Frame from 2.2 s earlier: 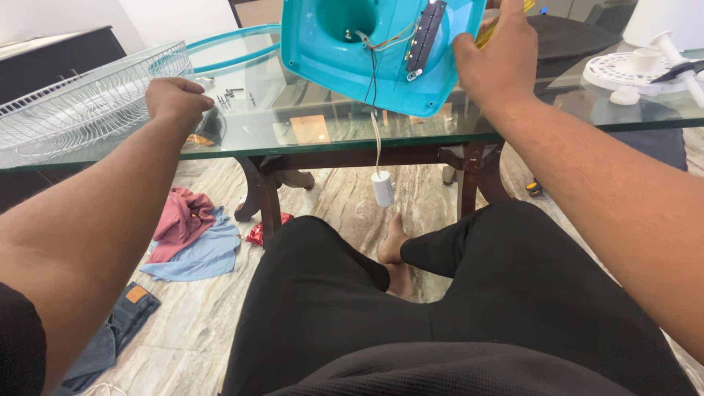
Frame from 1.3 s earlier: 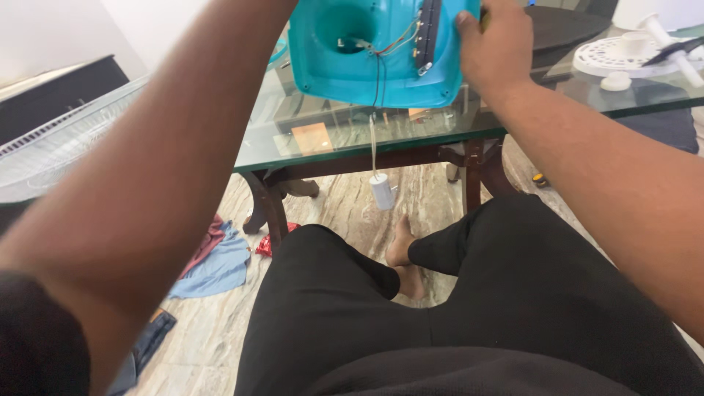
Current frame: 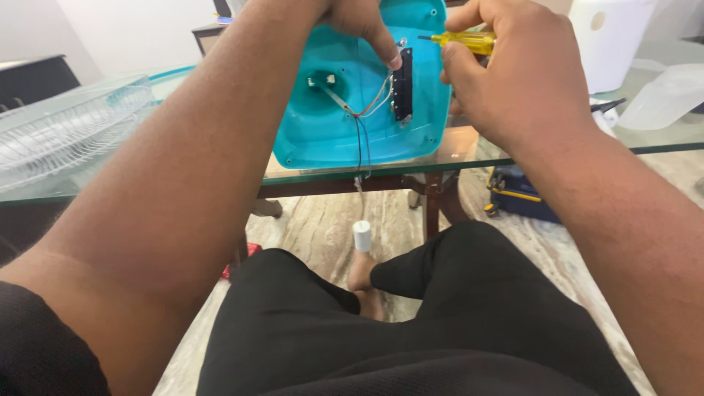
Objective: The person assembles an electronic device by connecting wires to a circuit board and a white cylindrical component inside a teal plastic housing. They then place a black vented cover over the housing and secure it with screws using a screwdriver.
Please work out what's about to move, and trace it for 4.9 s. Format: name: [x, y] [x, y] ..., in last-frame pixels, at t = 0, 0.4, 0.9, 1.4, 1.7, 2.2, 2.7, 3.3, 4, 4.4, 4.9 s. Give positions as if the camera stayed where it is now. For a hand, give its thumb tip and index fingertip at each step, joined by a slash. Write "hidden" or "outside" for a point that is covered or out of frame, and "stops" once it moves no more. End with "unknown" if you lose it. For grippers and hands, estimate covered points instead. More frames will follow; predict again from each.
yellow screwdriver: [462, 41] [453, 32] [452, 34] [453, 39] [445, 32] [427, 26] [438, 34] [426, 33] [446, 24] [440, 21] [426, 41]
right hand: [451, 46]/[453, 28] [433, 29]/[444, 27] [433, 35]/[447, 37] [431, 30]/[451, 36] [434, 21]/[447, 19] outside/[444, 5] [445, 12]/[466, 34] [443, 13]/[446, 37] [440, 40]/[449, 20] [429, 32]/[437, 34] [426, 57]/[428, 36]

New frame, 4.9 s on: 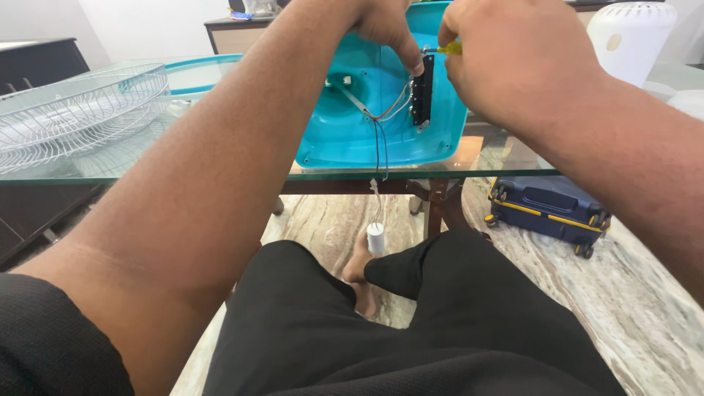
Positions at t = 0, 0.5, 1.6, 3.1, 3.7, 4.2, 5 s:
teal plastic fan base housing: [382, 88] [376, 95] [376, 101] [392, 78] [388, 84] stops
yellow screwdriver: [452, 48] hidden hidden hidden [470, 109] [481, 101] [483, 97]
white cylindrical capacitor: [376, 238] [376, 238] [376, 238] [376, 238] [376, 238] [374, 228] [328, 72]
left hand: [408, 78]/[390, 27] [404, 83]/[398, 31] [401, 83]/[396, 29] [322, 34]/[312, 4] [180, 123]/[182, 119] [386, 234]/[360, 216] [313, 76]/[312, 40]
right hand: [451, 64]/[455, 43] [464, 93]/[472, 85] [485, 74]/[475, 77] [443, 102]/[446, 110] [489, 66]/[459, 103] [493, 90]/[471, 99] [497, 68]/[477, 102]

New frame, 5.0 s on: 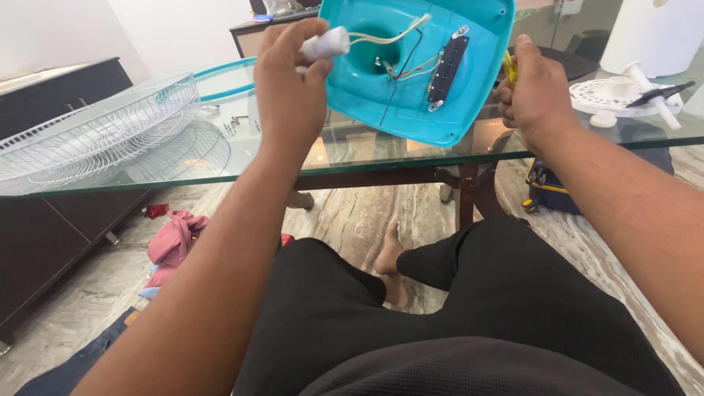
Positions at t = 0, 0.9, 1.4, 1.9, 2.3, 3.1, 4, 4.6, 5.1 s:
teal plastic fan base housing: [410, 61] [410, 61] [410, 61] [410, 61] [412, 63] [429, 52] [435, 50] [428, 55] [429, 52]
yellow screwdriver: [510, 69] [510, 70] hidden hidden hidden [508, 120] stops
white cylindrical capacitor: [326, 44] [330, 12] [400, 52] [406, 61] [411, 51] [432, 38] [431, 43] [423, 45] [425, 42]
left hand: [326, 63]/[322, 24] outside [408, 68]/[388, 34] [403, 71]/[401, 44] [406, 62]/[404, 36] [424, 52]/[422, 27] [378, 39]/[373, 19] [203, 129]/[190, 122] [201, 105]/[202, 107]
right hand: [525, 36]/[504, 75] [519, 51]/[504, 75] [484, 114]/[482, 109] [433, 45]/[442, 33] [422, 58]/[423, 39] [440, 48]/[440, 27] [440, 48]/[444, 27] [438, 52]/[441, 33] [438, 48]/[444, 28]

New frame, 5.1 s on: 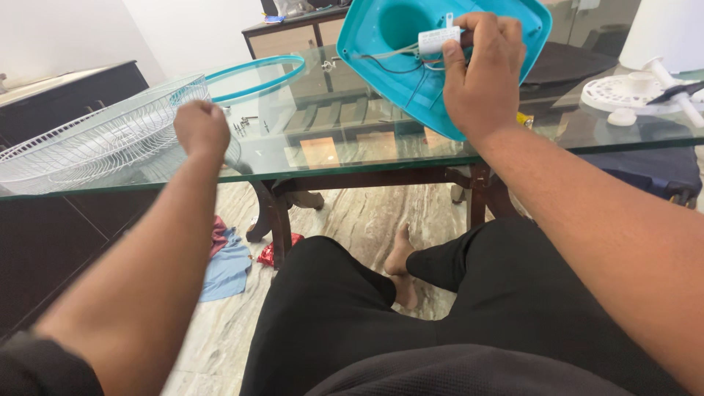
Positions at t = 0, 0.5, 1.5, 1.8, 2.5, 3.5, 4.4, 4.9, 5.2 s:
teal plastic fan base housing: [442, 51] [425, 45] [435, 46] [435, 45] [432, 48] [431, 47] [453, 54] [454, 62] [456, 64]
white cylindrical capacitor: [439, 41] [439, 52] [424, 66] [426, 65] [419, 63] [421, 75] [423, 73] stops
small metal screw: hidden outside [431, 47] [436, 52] [439, 50] hidden [438, 47] stops
left hand: [216, 107]/[216, 109] outside/[436, 5] [423, 49]/[422, 50] [425, 54]/[424, 41] [423, 61]/[415, 33] [406, 20]/outside [428, 90]/[406, 57] stops
right hand: [452, 46]/[458, 26] [446, 53]/[452, 35] [442, 55]/[446, 51] [440, 55]/[451, 56] [443, 53]/[453, 56] [440, 56]/[441, 51] [440, 47]/[442, 46] stops

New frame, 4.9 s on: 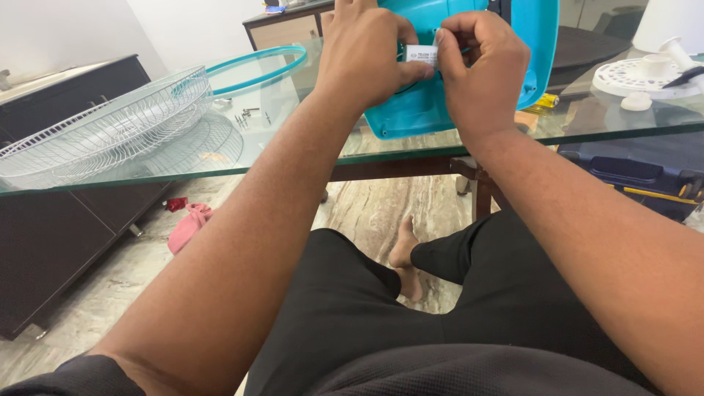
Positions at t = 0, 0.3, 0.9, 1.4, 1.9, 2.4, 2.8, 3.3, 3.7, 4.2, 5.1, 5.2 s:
right hand: [444, 35]/[446, 35] [442, 38]/[444, 36] [442, 37]/[448, 38] [440, 43]/[441, 38] [437, 39]/[445, 44] [442, 41]/[448, 42] [442, 37]/[454, 51] [441, 40]/[450, 40] [443, 36]/[457, 51] [451, 36]/[459, 41] [451, 43]/[452, 47] [451, 42]/[453, 46]

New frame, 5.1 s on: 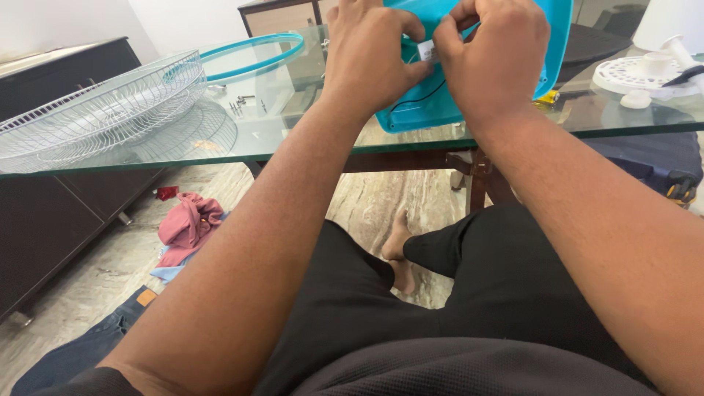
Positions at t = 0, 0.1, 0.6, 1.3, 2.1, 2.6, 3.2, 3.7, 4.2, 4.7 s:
teal plastic fan base housing: [466, 45] [466, 46] [462, 43] [458, 39] [462, 39] [471, 27] [464, 30] [474, 20] stops
yellow screwdriver: [547, 97] [547, 97] [547, 97] [529, 100] [605, 44] [568, 17] [527, 1] [527, 12] [526, 8] [530, 16]
white cylindrical capacitor: [427, 49] [426, 50] [425, 49] [437, 43] [442, 45] [468, 26] stops
left hand: [425, 66]/[416, 40] [425, 64]/[417, 42] [421, 65]/[413, 42] [435, 67]/[406, 35] [433, 66]/[403, 46] [446, 3]/[402, 6] outside outside outside outside
right hand: [455, 31]/[456, 35] [455, 29]/[457, 34] [444, 26]/[454, 34] [547, 78]/[550, 70] [638, 43]/[665, 48] [553, 19]/[559, 0] [505, 2]/outside [508, 24]/[506, 1] stops

